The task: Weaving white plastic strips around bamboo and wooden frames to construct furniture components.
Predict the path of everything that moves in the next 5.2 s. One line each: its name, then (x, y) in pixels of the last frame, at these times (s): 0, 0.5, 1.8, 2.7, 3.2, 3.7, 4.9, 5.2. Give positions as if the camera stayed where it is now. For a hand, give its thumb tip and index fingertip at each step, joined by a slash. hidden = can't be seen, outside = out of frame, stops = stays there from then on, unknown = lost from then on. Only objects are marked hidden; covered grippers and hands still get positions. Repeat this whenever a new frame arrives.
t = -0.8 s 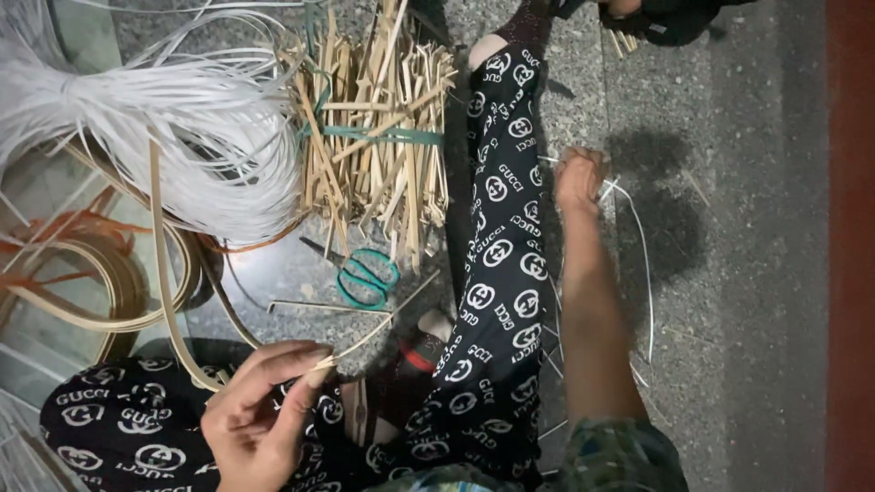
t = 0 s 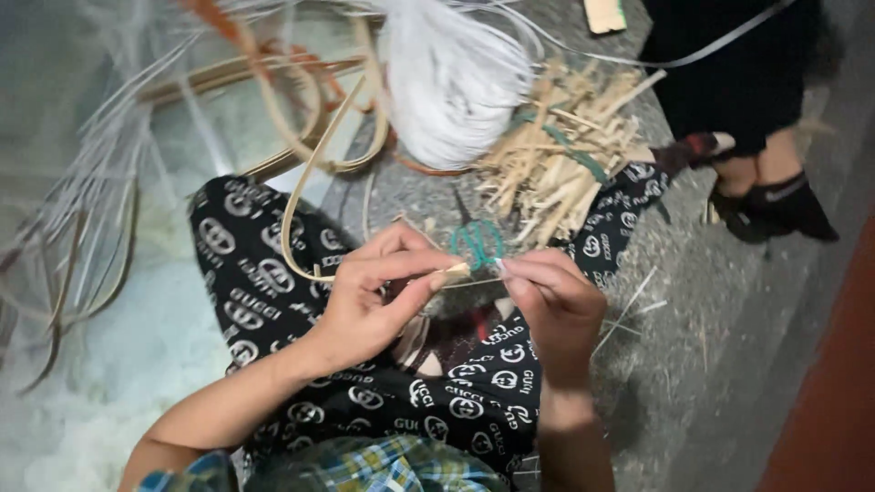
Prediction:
curved bamboo strip: (286, 235) (247, 277) (236, 267) (210, 255) (210, 263) (224, 240) (220, 224) (199, 226)
white plastic strip: (502, 269) (456, 292) (477, 315) (429, 305) (431, 284) (437, 304) (465, 326) (473, 388)
left hand: (435, 279)/(452, 257) (410, 318)/(428, 295) (410, 314)/(430, 298) (415, 329)/(414, 315) (400, 316)/(409, 308) (413, 311)/(434, 295) (434, 354)/(448, 307) (443, 340)/(434, 316)
right hand: (514, 282)/(513, 269) (465, 295)/(466, 286) (455, 300)/(454, 293) (444, 295)/(444, 286) (443, 261)/(450, 273) (436, 313)/(432, 308) (473, 294)/(457, 314) (462, 309)/(437, 330)

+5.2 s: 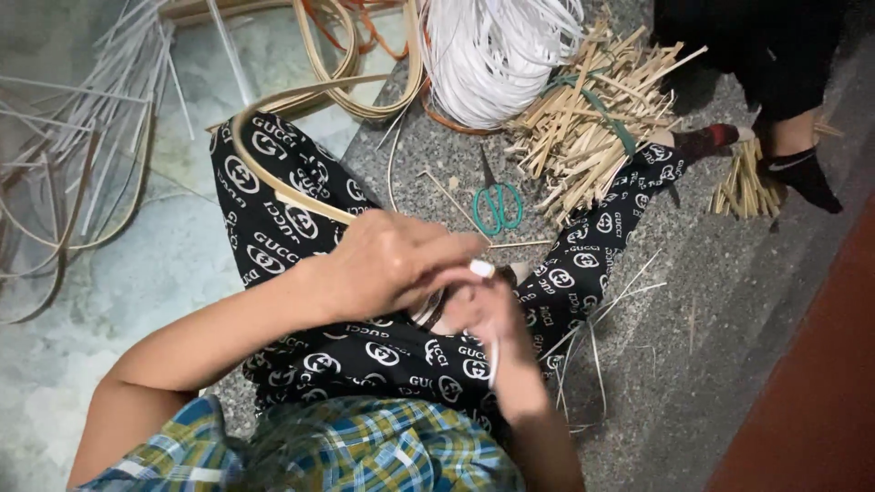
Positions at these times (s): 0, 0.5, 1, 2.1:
curved bamboo strip: (238, 131) (264, 183) (286, 180) (344, 29)
white plastic strip: (494, 342) (472, 346) (469, 283) (424, 160)
left hand: (475, 284)/(468, 261) (459, 362)/(477, 319) (393, 324)/(402, 287) outside
right hand: (486, 267)/(457, 285) (357, 283)/(336, 236) (491, 272)/(501, 265) (831, 453)/(838, 449)

